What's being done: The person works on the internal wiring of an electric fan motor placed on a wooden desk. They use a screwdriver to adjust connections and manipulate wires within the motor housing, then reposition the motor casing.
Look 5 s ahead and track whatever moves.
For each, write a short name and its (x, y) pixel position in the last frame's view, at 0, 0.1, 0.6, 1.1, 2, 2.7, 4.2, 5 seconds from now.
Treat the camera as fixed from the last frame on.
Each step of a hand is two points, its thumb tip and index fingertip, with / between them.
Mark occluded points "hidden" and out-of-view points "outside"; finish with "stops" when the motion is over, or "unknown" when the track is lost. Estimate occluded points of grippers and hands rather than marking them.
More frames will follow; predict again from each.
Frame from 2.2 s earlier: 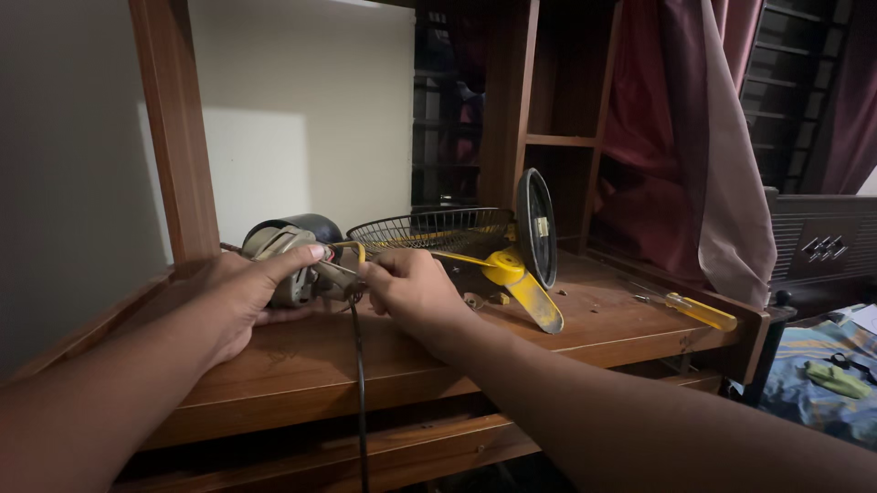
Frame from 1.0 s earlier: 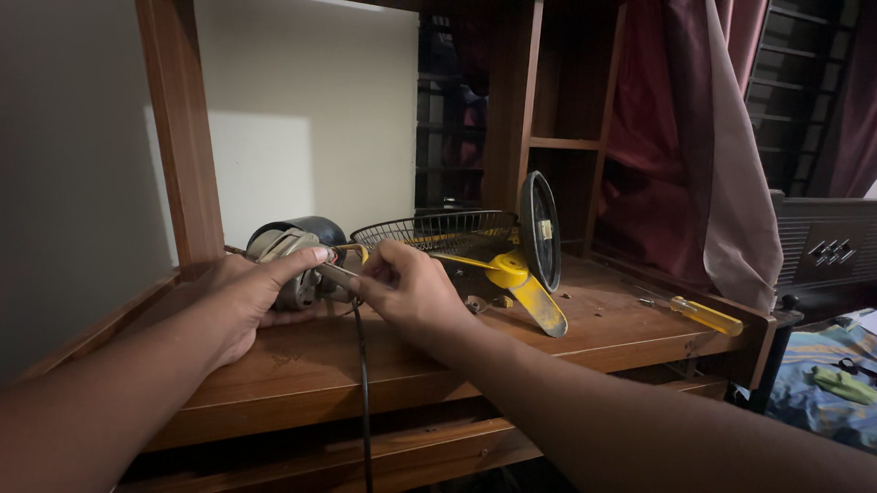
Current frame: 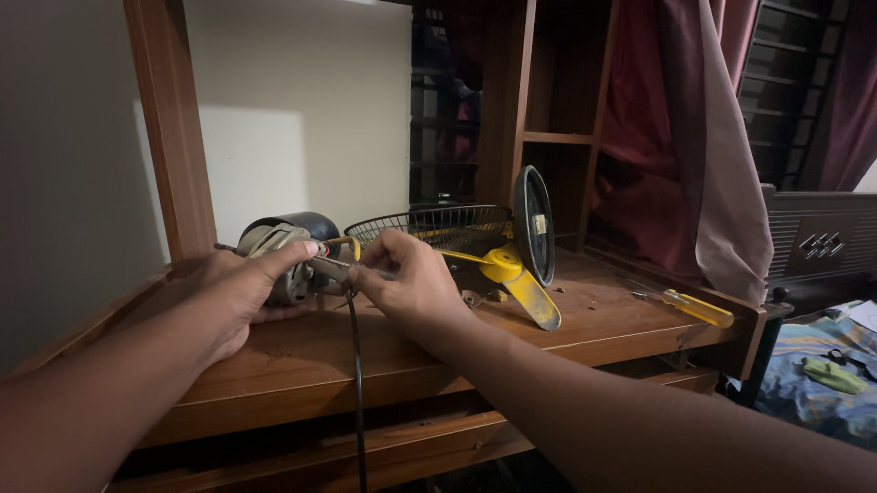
left hand: (317, 253)/(293, 272) (317, 251)/(294, 269) (316, 251)/(299, 267) (316, 251)/(297, 268) (318, 251)/(296, 271) (317, 250)/(296, 267) (315, 247)/(291, 268) (306, 239)/(299, 264)
right hand: (348, 271)/(365, 268) (354, 270)/(370, 273) (352, 265)/(365, 285) (351, 271)/(364, 273) (350, 270)/(360, 277) (351, 267)/(366, 281) (359, 261)/(366, 275) (333, 280)/(347, 270)

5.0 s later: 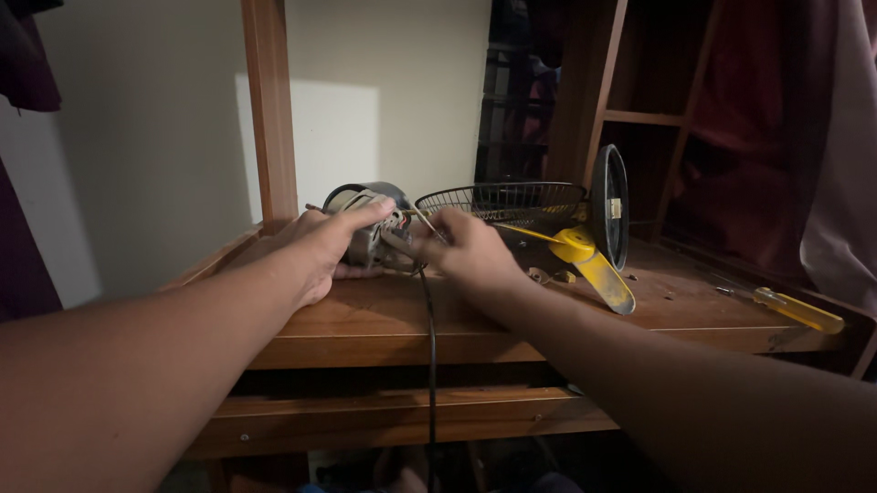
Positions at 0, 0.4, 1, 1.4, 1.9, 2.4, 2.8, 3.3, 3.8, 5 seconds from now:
grey metal fan motor: (367, 229) (365, 226) (352, 220) (337, 211) (330, 208) (341, 214) (329, 204) (333, 207) (359, 223) (360, 228)
small clear-handled screwdriver: (434, 229) (426, 234) (433, 224) (440, 232) (441, 236) (459, 224) (444, 225) (435, 224) (425, 223) (417, 221)
left hand: (391, 204)/(380, 229) (391, 205)/(382, 228) (371, 193)/(363, 210) (336, 172)/(340, 188) (314, 165)/(328, 184) (318, 175)/(347, 188) (288, 161)/(321, 188) (304, 166)/(339, 192) (357, 183)/(364, 206) (370, 200)/(371, 210)
right hand: (414, 245)/(425, 238) (398, 264)/(417, 239) (420, 262)/(426, 249) (440, 256)/(439, 249) (441, 254)/(446, 264) (461, 251)/(448, 255) (424, 231)/(432, 250) (438, 223)/(450, 229) (402, 220)/(402, 204) (416, 214)/(401, 217)

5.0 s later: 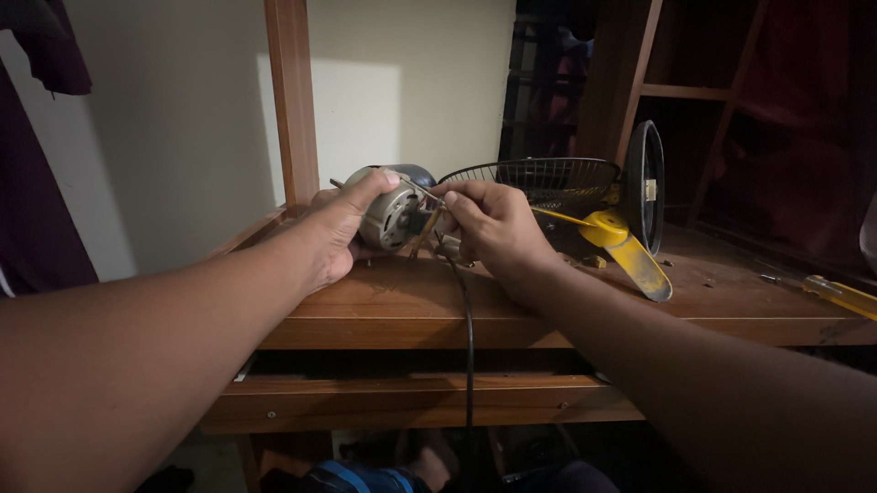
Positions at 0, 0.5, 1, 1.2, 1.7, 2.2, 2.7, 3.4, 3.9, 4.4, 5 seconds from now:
left hand: (396, 179)/(395, 191) (405, 184)/(403, 203) (409, 188)/(399, 206) (403, 185)/(399, 205) (389, 158)/(398, 189) (381, 160)/(401, 190) (382, 159)/(409, 192) (397, 170)/(413, 205) (403, 169)/(413, 205) (401, 166)/(403, 201) (407, 173)/(411, 208)
right hand: (444, 194)/(428, 198) (437, 214)/(432, 194) (448, 195)/(429, 200) (437, 194)/(425, 200) (453, 213)/(441, 205) (451, 191)/(434, 194) (445, 210)/(431, 194) (439, 199)/(424, 194) (442, 216)/(433, 201) (452, 187)/(433, 195) (445, 216)/(426, 221)

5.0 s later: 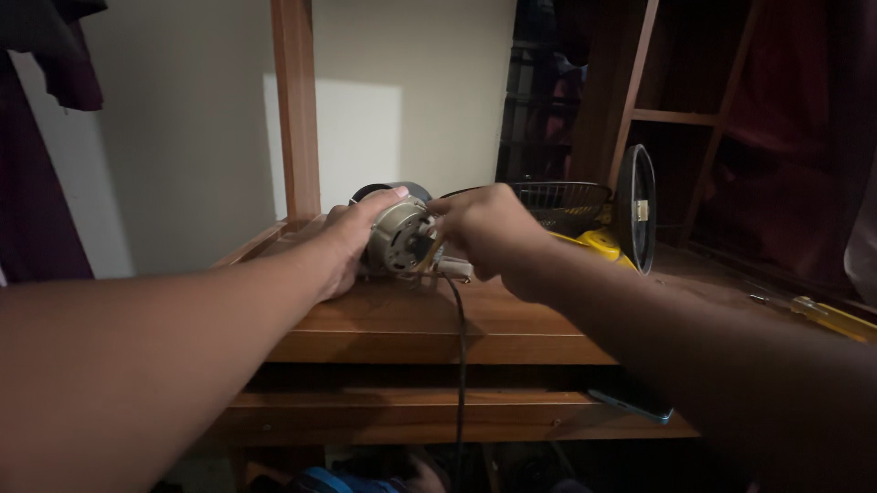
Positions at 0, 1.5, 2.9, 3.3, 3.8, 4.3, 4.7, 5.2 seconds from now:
small clear-handled screwdriver: (441, 219) (450, 220) (458, 239) (467, 237) (459, 234) (464, 236) (459, 229) (474, 232)
left hand: (406, 194)/(409, 227) (390, 183)/(410, 211) (400, 187)/(381, 228) (403, 201)/(416, 226) (407, 206)/(404, 224) (419, 214)/(418, 235) (413, 212)/(424, 234) (411, 213)/(422, 225)
right hand: (442, 235)/(423, 239) (457, 216)/(431, 216) (468, 242)/(440, 226) (465, 225)/(446, 231) (472, 234)/(444, 223) (466, 221)/(447, 225) (451, 234)/(434, 231) (478, 222)/(453, 223)

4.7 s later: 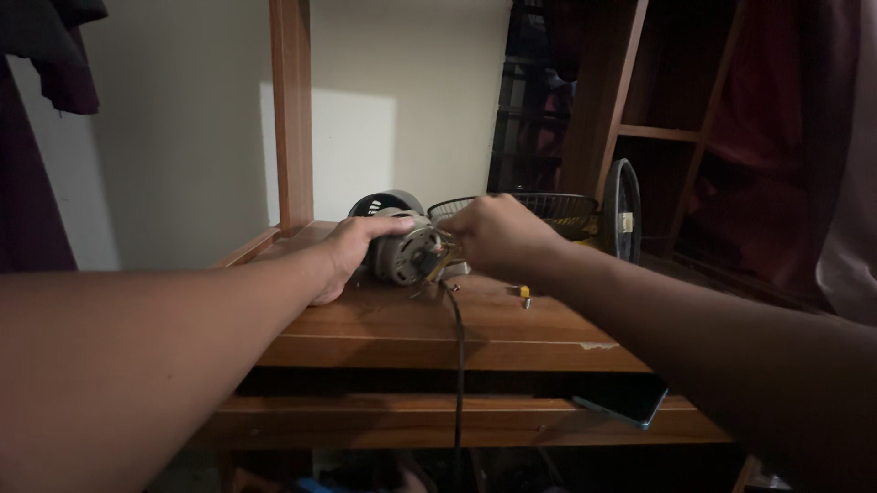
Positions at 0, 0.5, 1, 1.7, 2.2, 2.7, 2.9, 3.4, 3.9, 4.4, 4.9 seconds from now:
left hand: (408, 220)/(418, 241) (406, 221)/(416, 233) (406, 225)/(413, 236) (414, 215)/(394, 244) (402, 220)/(416, 233) (414, 201)/(381, 223) (401, 199)/(418, 233) (404, 206)/(408, 235) (404, 205)/(412, 244) (404, 204)/(405, 237) (417, 210)/(375, 235)
right hand: (444, 241)/(428, 239) (470, 230)/(446, 231) (463, 241)/(434, 235) (467, 239)/(446, 232) (456, 250)/(435, 234) (461, 251)/(435, 219) (444, 252)/(424, 218) (443, 250)/(414, 224) (441, 242)/(415, 220) (439, 255)/(418, 234) (446, 219)/(431, 220)

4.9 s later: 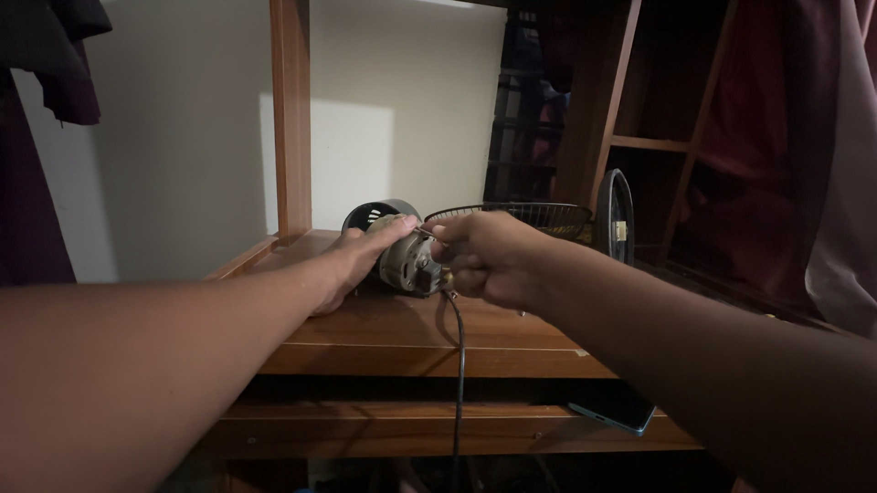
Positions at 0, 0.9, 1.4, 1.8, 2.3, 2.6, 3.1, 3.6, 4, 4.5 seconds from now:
left hand: (412, 221)/(369, 245) (411, 226)/(366, 241) (413, 226)/(373, 246) (413, 228)/(366, 248) (414, 226)/(368, 245) (411, 226)/(397, 258) (415, 222)/(364, 246) (413, 223)/(368, 248) (411, 225)/(359, 245) (412, 229)/(370, 243)
right hand: (440, 231)/(425, 231) (440, 238)/(417, 232) (453, 250)/(419, 237) (453, 240)/(433, 240) (438, 237)/(425, 235) (454, 251)/(421, 237) (450, 238)/(432, 232) (445, 235)/(432, 247) (440, 262)/(421, 237) (441, 236)/(427, 239)

